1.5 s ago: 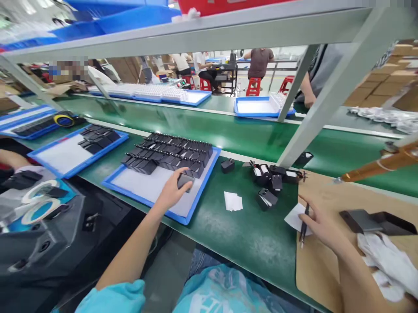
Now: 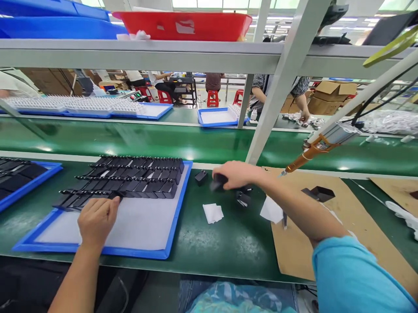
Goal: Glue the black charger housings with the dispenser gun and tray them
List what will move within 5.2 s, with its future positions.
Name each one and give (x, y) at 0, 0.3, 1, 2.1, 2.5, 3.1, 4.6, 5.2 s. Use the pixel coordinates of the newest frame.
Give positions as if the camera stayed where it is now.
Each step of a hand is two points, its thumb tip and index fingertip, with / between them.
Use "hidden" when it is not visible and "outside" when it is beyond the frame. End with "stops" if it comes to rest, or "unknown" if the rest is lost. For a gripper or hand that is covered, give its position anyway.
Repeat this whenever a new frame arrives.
black charger housing: (219, 182) (225, 224) (231, 239) (237, 244) (237, 243) (237, 237) (223, 222) (224, 204)
left hand: (120, 200)/(116, 213) (195, 227)/(186, 208) (233, 253)/(224, 209) (234, 255)/(225, 212) (239, 251)/(228, 216) (230, 238)/(225, 215) (227, 225)/(221, 212) (230, 209)/(223, 197)
right hand: (227, 186)/(218, 179) (229, 238)/(221, 215) (316, 162)/(338, 151) (233, 231)/(234, 227) (238, 229)/(238, 229) (239, 255)/(231, 222) (267, 217)/(273, 195) (293, 159)/(302, 148)

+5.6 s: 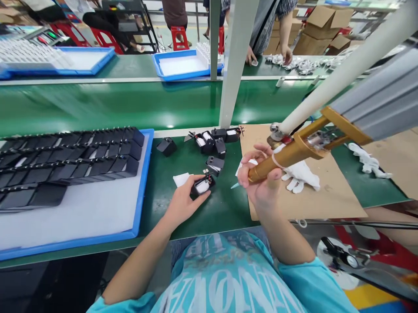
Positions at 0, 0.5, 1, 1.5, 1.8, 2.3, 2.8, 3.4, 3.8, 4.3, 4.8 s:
black charger housing: (202, 186) (203, 189) (203, 190) (202, 192) (201, 193) (196, 199) (197, 197) (197, 199) (199, 200) (193, 198) (182, 196)
gold and silver glue dispenser gun: (306, 145) (280, 136) (275, 135) (258, 136) (256, 141) (266, 137) (287, 141) (290, 141) (290, 138) (290, 139) (287, 138)
left hand: (208, 192)/(204, 179) (209, 196)/(207, 185) (208, 195)/(205, 185) (211, 196)/(206, 183) (210, 197)/(205, 183) (202, 202)/(199, 191) (197, 195)/(204, 187) (202, 201)/(207, 192) (206, 203)/(207, 190) (191, 188)/(194, 182) (170, 184)/(184, 179)
right hand: (274, 168)/(255, 148) (254, 158)/(238, 149) (255, 162)/(240, 148) (238, 167)/(220, 149) (238, 170)/(220, 158) (259, 163)/(234, 149) (273, 162)/(252, 152) (272, 163)/(253, 152) (273, 163)/(254, 153) (274, 162)/(257, 151) (274, 163)/(258, 150)

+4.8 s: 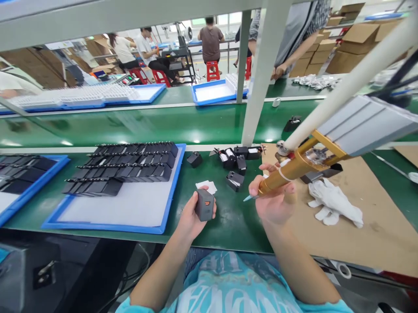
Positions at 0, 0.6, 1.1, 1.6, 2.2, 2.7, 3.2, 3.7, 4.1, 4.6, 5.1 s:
black charger housing: (205, 204) (119, 182) (122, 187) stops
black charger housing: (194, 160) (194, 160) (194, 160) (207, 193) (213, 217) (230, 202) (232, 197) (232, 207) (226, 204) (228, 192) (234, 197)
black charger housing: (292, 123) (292, 123) (292, 123) (292, 123) (292, 123) (292, 123) (292, 123) (292, 123) (292, 123) (202, 127) (200, 148)
gold and silver glue dispenser gun: (302, 163) (305, 167) (303, 165) (302, 164) (302, 164) (321, 143) (313, 120) stops
left hand: (197, 191)/(208, 188) (123, 182)/(113, 174) (186, 162)/(183, 163) (202, 190)/(202, 180) (217, 228)/(213, 200) (230, 206)/(232, 194) (233, 203)/(235, 191) (233, 219)/(240, 197) (231, 214)/(238, 195) (231, 199)/(226, 187) (236, 206)/(232, 192)
right hand: (294, 184)/(278, 170) (292, 185)/(277, 168) (292, 185)/(280, 168) (292, 186)/(277, 172) (289, 184)/(279, 172) (290, 169)/(308, 156) (248, 199)/(241, 196) (248, 198)/(240, 198) (245, 189)/(230, 187) (202, 130)/(201, 121) (198, 149)/(200, 145)

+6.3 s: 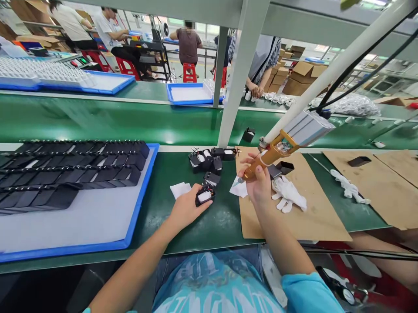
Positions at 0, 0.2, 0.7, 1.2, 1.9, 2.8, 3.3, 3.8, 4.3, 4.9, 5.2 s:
black charger housing: (205, 196) (206, 199) (206, 201) (207, 201) (197, 205) (192, 205) (193, 206) (194, 206) (171, 207) (62, 189) (78, 197)
gold and silver glue dispenser gun: (274, 153) (267, 162) (262, 160) (257, 157) (251, 157) (260, 161) stops
left hand: (209, 201)/(204, 193) (209, 204)/(206, 195) (211, 206)/(206, 197) (211, 206)/(206, 197) (201, 209)/(197, 202) (191, 209)/(195, 192) (197, 207)/(197, 200) (195, 210)/(197, 200) (164, 194)/(174, 191) (84, 187)/(67, 174) (149, 142)/(132, 121)
right hand: (258, 164)/(250, 156) (250, 177)/(238, 164) (247, 175)/(237, 172) (245, 176)/(234, 164) (249, 178)/(229, 168) (255, 179)/(238, 165) (254, 178)/(239, 165) (253, 177)/(240, 166) (253, 178)/(242, 166) stops

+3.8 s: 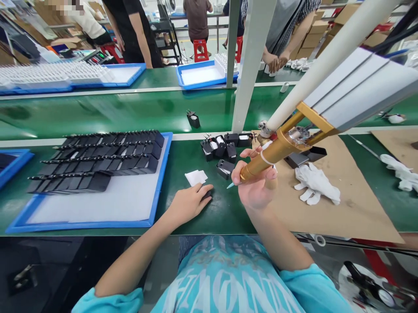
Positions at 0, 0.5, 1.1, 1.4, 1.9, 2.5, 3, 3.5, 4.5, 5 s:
black charger housing: (207, 194) (185, 195) (98, 177) (109, 183) stops
black charger housing: (193, 119) (193, 119) (193, 119) (193, 119) (168, 101) (204, 204) (204, 204) (204, 207) (210, 203) (205, 198)
gold and silver glue dispenser gun: (285, 144) (285, 144) (284, 146) (284, 149) (280, 151) (285, 148) (275, 154) (278, 155) (273, 154) (282, 152)
left hand: (209, 197)/(211, 188) (176, 183)/(187, 179) (111, 174)/(96, 163) (161, 131)/(143, 110) (177, 127)/(170, 114) (209, 207)/(213, 186) (212, 205)/(206, 193) (214, 205)/(209, 195) (221, 203)/(217, 189) (211, 194)/(213, 184)
right hand: (272, 167)/(256, 154) (272, 168)/(258, 154) (271, 169)/(258, 151) (272, 171)/(257, 153) (272, 171)/(258, 155) (269, 174)/(259, 157) (252, 182)/(236, 158) (253, 183)/(238, 172) (255, 188)/(236, 168) (272, 176)/(254, 160)

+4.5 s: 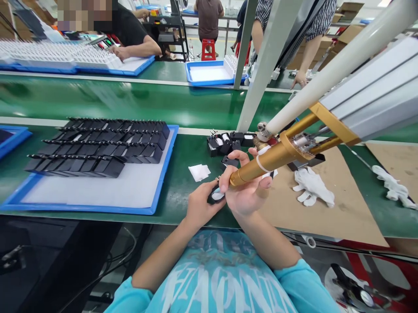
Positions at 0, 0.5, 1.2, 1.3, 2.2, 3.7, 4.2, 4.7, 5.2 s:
black charger housing: (216, 194) (214, 188) (219, 191) (219, 191) (222, 191) hidden hidden hidden (125, 169)
black charger housing: hidden hidden hidden hidden hidden (363, 99) (348, 107) (335, 114) (213, 185)
gold and silver glue dispenser gun: (287, 148) (293, 148) (295, 148) (295, 148) (300, 150) (290, 155) (325, 187) (330, 177) (327, 167)
left hand: (224, 196)/(221, 184) (215, 188)/(217, 178) (218, 193)/(222, 185) (218, 192)/(221, 187) (220, 195)/(221, 188) (204, 142)/(200, 143) unknown
right hand: (269, 177)/(249, 160) (283, 169)/(265, 155) (287, 169)/(270, 158) (287, 168)/(271, 158) (290, 168)/(273, 157) (289, 174)/(279, 158) (339, 207)/(320, 177) (342, 199)/(325, 173) (318, 192)/(306, 170)

